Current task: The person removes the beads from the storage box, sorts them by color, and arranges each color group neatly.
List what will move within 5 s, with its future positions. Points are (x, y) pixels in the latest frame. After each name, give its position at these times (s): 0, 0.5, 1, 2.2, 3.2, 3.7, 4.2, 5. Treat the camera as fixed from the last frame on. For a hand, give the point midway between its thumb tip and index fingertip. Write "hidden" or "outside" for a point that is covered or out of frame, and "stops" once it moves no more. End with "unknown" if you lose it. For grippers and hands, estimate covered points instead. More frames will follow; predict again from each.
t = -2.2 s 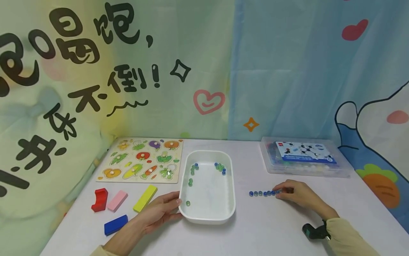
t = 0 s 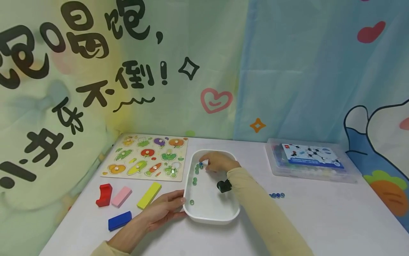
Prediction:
blue glass bead: (201, 165) (202, 169) (203, 169) (288, 191) (287, 194) stops
right hand: (208, 165) (208, 169) (208, 170) (288, 190) (289, 194) (289, 193) (265, 169) (219, 158)

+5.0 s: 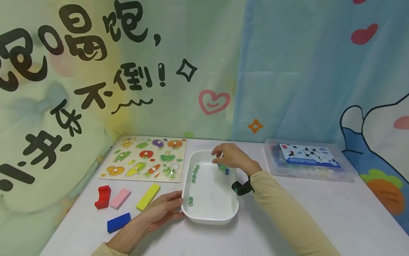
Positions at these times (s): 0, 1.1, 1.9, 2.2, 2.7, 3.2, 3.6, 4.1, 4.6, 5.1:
blue glass bead: hidden (203, 165) (199, 168) (200, 168) (205, 159) (246, 171) (285, 186) (290, 192) stops
right hand: (218, 158) (211, 165) (203, 169) (205, 169) (209, 161) (249, 171) (286, 186) (291, 192) (289, 193) (287, 180)

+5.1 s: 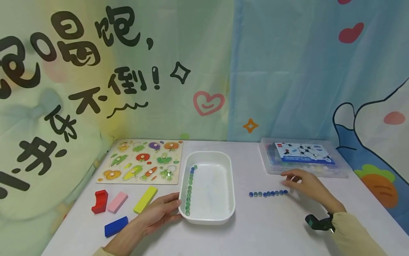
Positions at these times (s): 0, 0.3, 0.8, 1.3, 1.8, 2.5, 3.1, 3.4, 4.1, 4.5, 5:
blue glass bead: (192, 169) (192, 169) (192, 169) (192, 169) (194, 172) (197, 165) (247, 162) (278, 179) (290, 190) stops
right hand: (282, 178) (255, 162) (203, 164) (199, 169) (200, 172) (203, 166) (250, 163) (280, 179) (291, 191) (292, 190) (290, 184)

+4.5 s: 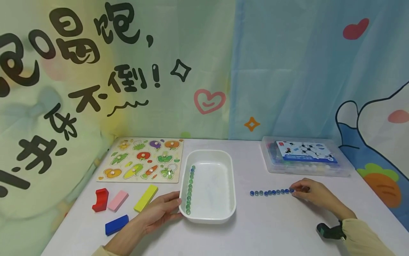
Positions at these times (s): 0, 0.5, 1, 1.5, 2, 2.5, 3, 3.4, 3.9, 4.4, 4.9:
blue glass bead: (192, 170) (192, 170) (192, 170) (192, 170) (192, 170) (194, 171) (199, 164) (232, 160) (286, 180) (296, 188) (296, 190)
right hand: (293, 189) (292, 183) (243, 157) (202, 165) (200, 171) (200, 172) (205, 164) (237, 161) (287, 180) (298, 187) (298, 189)

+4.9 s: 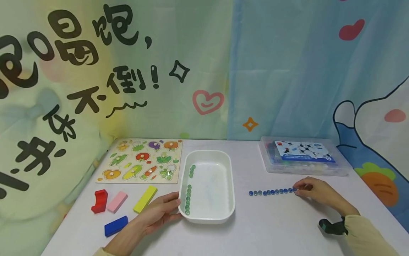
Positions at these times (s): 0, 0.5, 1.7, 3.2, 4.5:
green glass bead: (189, 186) (189, 186) (189, 186) (214, 168) (256, 212)
right hand: (296, 188) (295, 180) (197, 180) (219, 169) (260, 210)

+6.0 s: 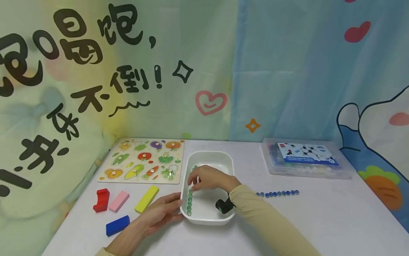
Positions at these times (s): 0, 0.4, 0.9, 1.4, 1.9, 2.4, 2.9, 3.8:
green glass bead: (191, 191) (191, 190) (194, 188) (229, 169) (264, 206) (263, 215) stops
right hand: (196, 186) (197, 191) (200, 187) (234, 171) (266, 204) (266, 213) stops

